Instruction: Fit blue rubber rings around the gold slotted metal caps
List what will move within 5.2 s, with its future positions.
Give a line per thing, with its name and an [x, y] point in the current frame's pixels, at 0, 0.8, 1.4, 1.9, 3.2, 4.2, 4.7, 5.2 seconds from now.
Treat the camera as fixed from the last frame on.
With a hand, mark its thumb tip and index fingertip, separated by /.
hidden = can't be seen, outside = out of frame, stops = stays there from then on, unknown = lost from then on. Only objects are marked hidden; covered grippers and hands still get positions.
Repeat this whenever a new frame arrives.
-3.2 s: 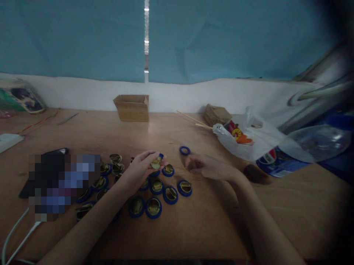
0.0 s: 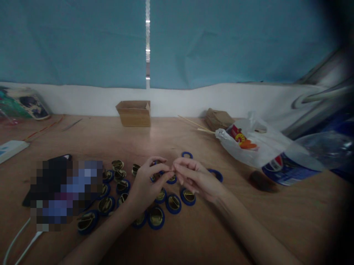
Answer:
left hand: [171, 172]/[174, 171] [179, 183]/[174, 162] [178, 183]/[172, 164] [179, 186]/[173, 166] [162, 173]/[174, 159] [163, 179]/[173, 166] [167, 175]/[166, 159] [170, 178]/[172, 161]
right hand: [175, 165]/[174, 170] [176, 166]/[177, 170] [174, 171]/[177, 173] [173, 180]/[179, 178] [173, 180]/[167, 181] [177, 182]/[165, 182] [168, 175]/[173, 172] [165, 173]/[177, 170]

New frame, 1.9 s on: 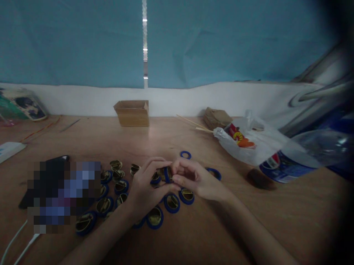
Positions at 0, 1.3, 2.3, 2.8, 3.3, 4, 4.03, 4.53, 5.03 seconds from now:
gold cap with blue ring: [168, 174] [166, 171] [163, 171] [161, 171] [166, 174] [162, 165] [160, 163] [147, 156] [149, 166]
left hand: [178, 185]/[171, 165] [161, 173]/[172, 158] [161, 178]/[171, 166] [165, 174]/[164, 159] [168, 177]/[170, 160] [164, 169]/[165, 152] [163, 168]/[163, 151] [147, 159]/[152, 149] [150, 168]/[154, 160]
right hand: [171, 179]/[178, 178] [172, 179]/[166, 181] [175, 182]/[163, 182] [166, 175]/[172, 171] [163, 172]/[175, 169] [189, 149]/[193, 151] [192, 148]/[195, 150] [198, 154]/[194, 148] [187, 160]/[182, 153]

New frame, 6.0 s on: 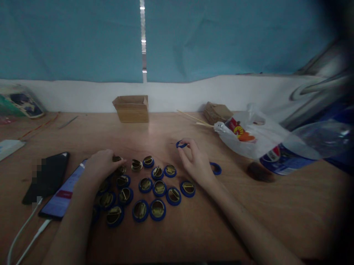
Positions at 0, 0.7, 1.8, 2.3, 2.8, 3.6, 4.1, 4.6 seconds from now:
small blue rubber ring: [182, 144] [173, 151] [165, 158] [166, 161] [165, 162] [163, 164] [161, 155] [156, 152]
gold slotted metal cap: [116, 159] [150, 152] [165, 158] [166, 160] [166, 161] [163, 163] [161, 154] [156, 152]
left hand: [126, 158]/[117, 163] [157, 155]/[149, 143] [164, 159]/[168, 150] [165, 161]/[168, 151] [166, 163]/[165, 150] [163, 158]/[163, 150] [165, 163]/[162, 148] [156, 147]/[165, 153]
right hand: [181, 149]/[179, 143] [174, 160]/[172, 144] [169, 169]/[163, 149] [171, 165]/[164, 152] [170, 168]/[162, 155] [168, 163]/[162, 154] [184, 145]/[181, 145] [201, 148]/[199, 149]

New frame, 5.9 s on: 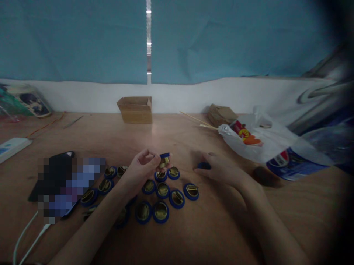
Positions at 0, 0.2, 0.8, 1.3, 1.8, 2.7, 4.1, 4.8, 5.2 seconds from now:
small blue rubber ring: [164, 159] [166, 160] [161, 156] [158, 159] [131, 139] [106, 138] [92, 136] [97, 138] [98, 138]
gold slotted metal cap: [164, 160] [166, 160] [161, 155] [158, 158] [131, 138] [106, 138] [92, 135] [97, 136] [98, 137]
blue rubber ring: [204, 166] [203, 165] [202, 165] [201, 162] [197, 158] [197, 164] stops
gold cap with blue ring: [174, 173] [174, 173] [174, 173] [174, 173] [174, 173] [174, 173] [174, 159] stops
gold cap with blue ring: [149, 187] [149, 187] [149, 187] [149, 187] [149, 187] [149, 187] [149, 187] [151, 179] [149, 173]
gold cap with blue ring: hidden hidden hidden hidden [124, 183] [123, 179] [135, 171] stops
gold cap with blue ring: hidden hidden hidden hidden [127, 197] [127, 193] [138, 209] stops
left hand: [164, 155]/[158, 159] [165, 153]/[157, 162] [168, 161]/[160, 149] [169, 165]/[159, 148] [142, 142]/[130, 129] [115, 140]/[104, 132] [102, 137]/[90, 128] [106, 139]/[96, 132] [106, 140]/[98, 132]
right hand: [197, 169]/[199, 162] [197, 168]/[199, 163] [196, 167]/[199, 162] [196, 167]/[198, 160] [188, 154]/[189, 155] [132, 186]/[124, 182] [175, 161]/[170, 156] [152, 175]/[144, 172] [162, 157]/[162, 160]

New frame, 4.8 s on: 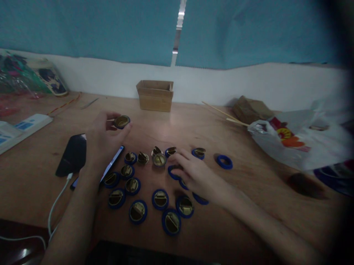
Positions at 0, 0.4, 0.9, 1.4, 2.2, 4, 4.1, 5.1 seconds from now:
small blue rubber ring: [122, 122] [123, 123] [128, 126] [149, 134] [152, 137] [141, 143] stops
gold slotted metal cap: [122, 121] [123, 122] [128, 125] [149, 134] [155, 137] [141, 141] stops
gold slotted metal cap: [143, 158] [143, 158] [143, 158] [143, 158] [143, 158] [144, 158] [145, 158] [159, 143]
blue rubber ring: [224, 161] [224, 161] [224, 161] [224, 161] [224, 161] [224, 161] [225, 162] [193, 142]
gold cap with blue ring: [217, 190] [217, 190] [215, 188] [204, 184] [200, 181] [197, 179] stops
gold cap with blue ring: [201, 197] [201, 197] [202, 195] [192, 193] stops
left hand: [131, 124]/[121, 115] [131, 125]/[122, 117] [137, 129]/[126, 119] [155, 143]/[148, 128] [156, 143]/[152, 131] [145, 162]/[143, 157] [147, 160]/[145, 156] [165, 154]/[165, 138]
right hand: [177, 168]/[168, 164] [192, 150]/[191, 154] [223, 194]/[216, 183] [206, 185]/[207, 188] [211, 186]/[206, 184] [235, 158]/[234, 147] [229, 164]/[224, 148] [196, 154]/[190, 136]

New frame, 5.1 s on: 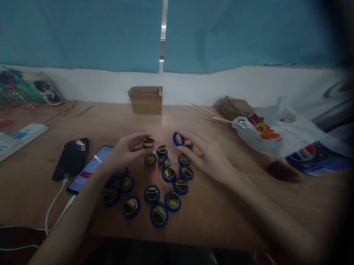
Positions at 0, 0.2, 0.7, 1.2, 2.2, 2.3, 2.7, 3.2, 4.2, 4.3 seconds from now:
gold slotted metal cap: [148, 142] [163, 155] [169, 154] [168, 152] [168, 153] [167, 153] [170, 157] [169, 165] [170, 157] [170, 157]
blue rubber ring: [179, 139] [163, 156] [168, 155] [168, 153] [168, 154] [167, 154] [169, 157] [169, 166] [170, 157] [170, 157]
left hand: [154, 151]/[153, 137] [162, 160]/[167, 148] [168, 159]/[170, 148] [165, 156]/[170, 147] [165, 154]/[167, 149] [165, 154]/[166, 149] [167, 159]/[168, 154] [164, 161]/[167, 162] [168, 159]/[169, 153] [167, 156]/[168, 154]
right hand: [180, 149]/[174, 134] [164, 164]/[157, 148] [172, 164]/[164, 147] [172, 162]/[167, 142] [173, 156]/[167, 150] [173, 156]/[166, 150] [177, 160]/[169, 153] [174, 162]/[166, 161] [175, 156]/[166, 154] [175, 157]/[166, 155]

